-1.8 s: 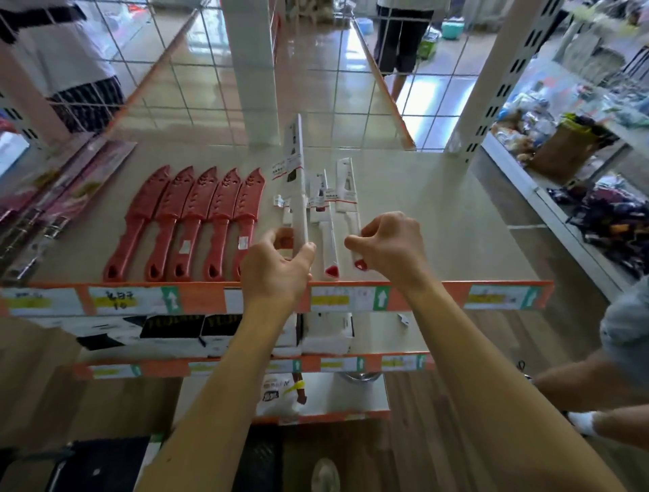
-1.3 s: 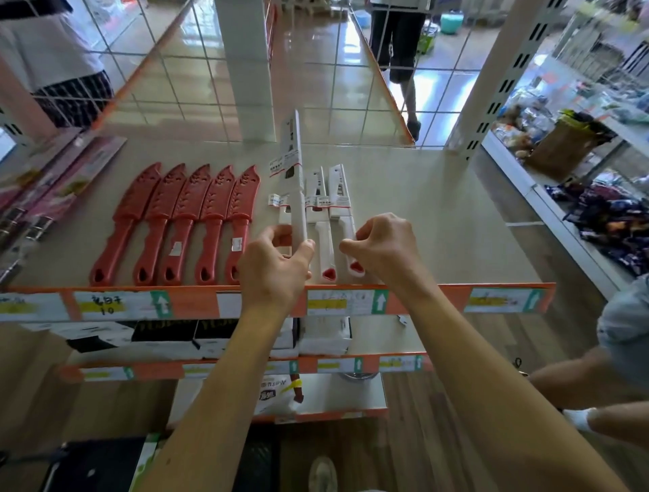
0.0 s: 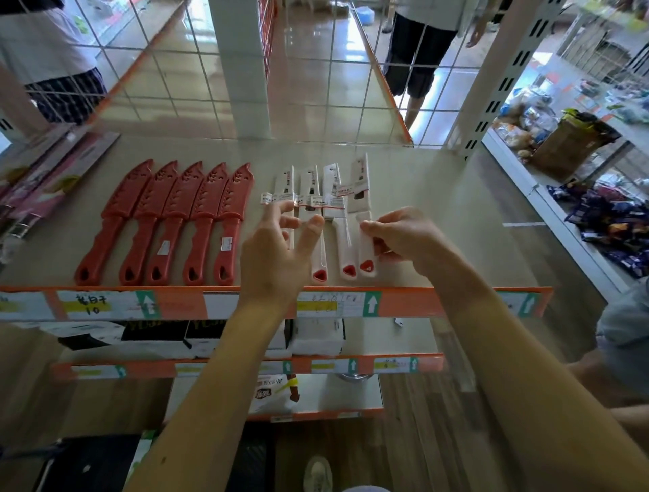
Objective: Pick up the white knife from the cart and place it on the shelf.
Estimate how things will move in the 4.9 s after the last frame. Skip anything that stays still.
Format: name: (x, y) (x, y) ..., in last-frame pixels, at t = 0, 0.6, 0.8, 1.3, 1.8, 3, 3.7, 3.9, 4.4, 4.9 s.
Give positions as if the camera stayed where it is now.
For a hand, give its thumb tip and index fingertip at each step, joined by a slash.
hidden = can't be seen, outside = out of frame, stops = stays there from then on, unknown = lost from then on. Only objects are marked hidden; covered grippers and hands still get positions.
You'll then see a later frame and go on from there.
white sheathed knife: (362, 211) (361, 218) (360, 216) (360, 218) (360, 220) (357, 224) stops
left hand: (320, 209)/(296, 194) (326, 233)/(307, 215) (338, 246)/(329, 227) (362, 267)/(361, 246) (363, 281)/(359, 241) (166, 409)/(150, 330) outside outside outside outside
right hand: (358, 222)/(360, 239) (359, 228)/(365, 225) (358, 225)/(364, 225) (354, 235)/(367, 237) (357, 236)/(370, 242) (209, 391)/(230, 351) outside outside outside outside

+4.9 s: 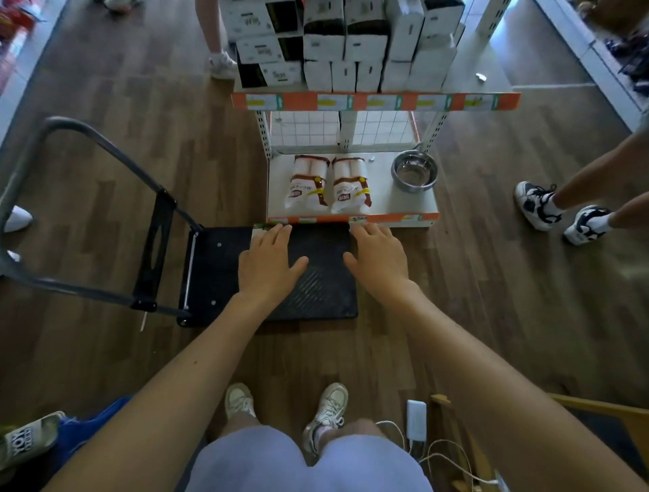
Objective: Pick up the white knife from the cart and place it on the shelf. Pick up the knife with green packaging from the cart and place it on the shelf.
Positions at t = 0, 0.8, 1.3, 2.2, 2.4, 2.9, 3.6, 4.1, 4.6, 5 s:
white sheathed knife: hidden (275, 270) (275, 270) (279, 279) (284, 277) (292, 258) (377, 123) (452, 59) outside outside
knife in green packaging: hidden (266, 252) (266, 252) (270, 260) (273, 257) (268, 248) (318, 149) (366, 97) outside outside
left hand: (306, 254)/(286, 219) (270, 283)/(261, 268) (267, 282)/(260, 273) (268, 285)/(261, 283) (273, 283)/(268, 284) (270, 274)/(267, 272) (331, 171)/(324, 165) (391, 114)/(376, 107) outside outside
right hand: (344, 248)/(350, 225) (283, 285)/(286, 273) (276, 285)/(282, 280) (281, 297)/(286, 297) (286, 295)/(290, 295) (291, 281)/(296, 280) (365, 191)/(370, 187) (418, 138)/(428, 131) outside/(469, 4) outside

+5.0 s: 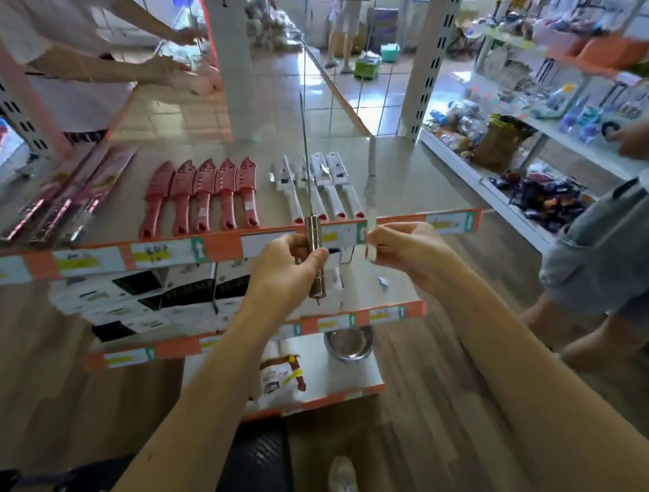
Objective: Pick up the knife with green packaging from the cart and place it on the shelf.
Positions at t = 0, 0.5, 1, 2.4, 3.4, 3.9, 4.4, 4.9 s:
white sheathed knife: (371, 198) (369, 172) (363, 178) stops
knife in green packaging: (309, 203) (328, 156) (328, 161) (372, 160) (396, 167) (399, 164) (398, 164) (395, 168)
left hand: (324, 242)/(317, 237) (341, 186)/(335, 183) (341, 191)/(335, 189) (375, 197)/(382, 195) (401, 181)/(390, 176) (396, 179)/(386, 174) (384, 183)/(375, 176) (326, 241)/(310, 213)
right hand: (364, 238)/(361, 238) (380, 198)/(380, 195) (366, 195)/(377, 201) (370, 172)/(371, 190) (396, 179)/(395, 190) (401, 170)/(398, 186) (396, 179)/(403, 190) (353, 227)/(353, 213)

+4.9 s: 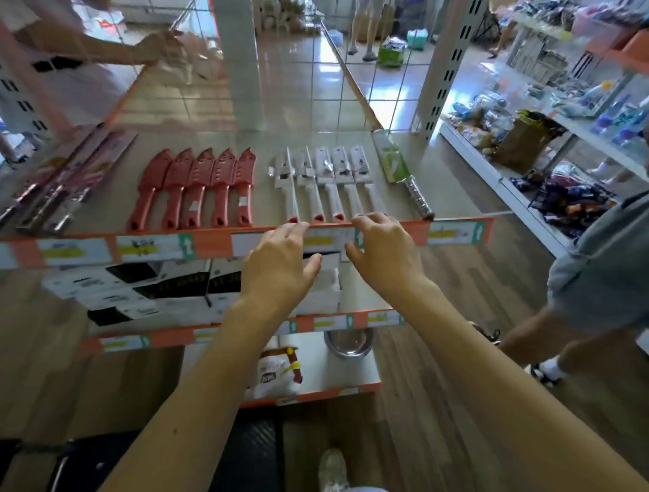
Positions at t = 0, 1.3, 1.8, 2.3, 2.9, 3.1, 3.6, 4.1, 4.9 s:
knife in green packaging: hidden (167, 433) (167, 433) (167, 433) (171, 441) (179, 436) (184, 417) (200, 394) (297, 348)
left hand: (319, 247)/(304, 215) outside outside outside outside outside outside outside outside
right hand: (349, 234)/(352, 217) outside outside outside outside outside outside outside outside

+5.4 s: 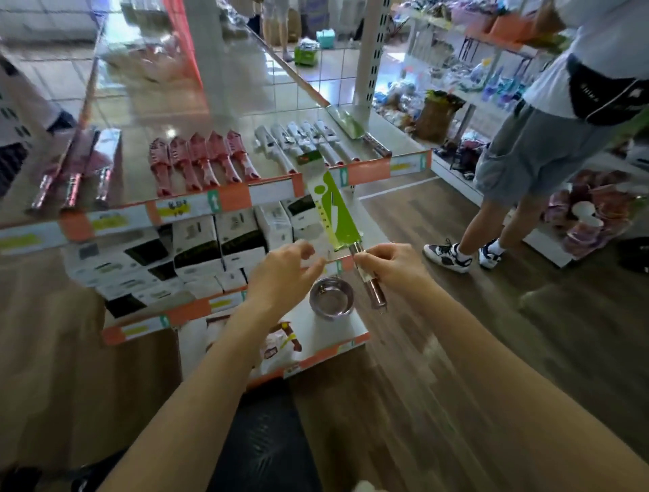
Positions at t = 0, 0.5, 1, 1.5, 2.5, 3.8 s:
knife in green packaging: (343, 225) (383, 159) (369, 148) (361, 158) (360, 150) (363, 148)
left hand: (324, 254)/(313, 251) (366, 181)/(358, 175) (370, 143)/(360, 138) (361, 142)/(351, 134) (367, 140)/(354, 128) (383, 147)/(381, 134)
right hand: (355, 253)/(355, 261) (402, 164)/(401, 177) (392, 129)/(396, 140) (387, 133)/(389, 147) (384, 131)/(386, 140) (388, 131)/(390, 139)

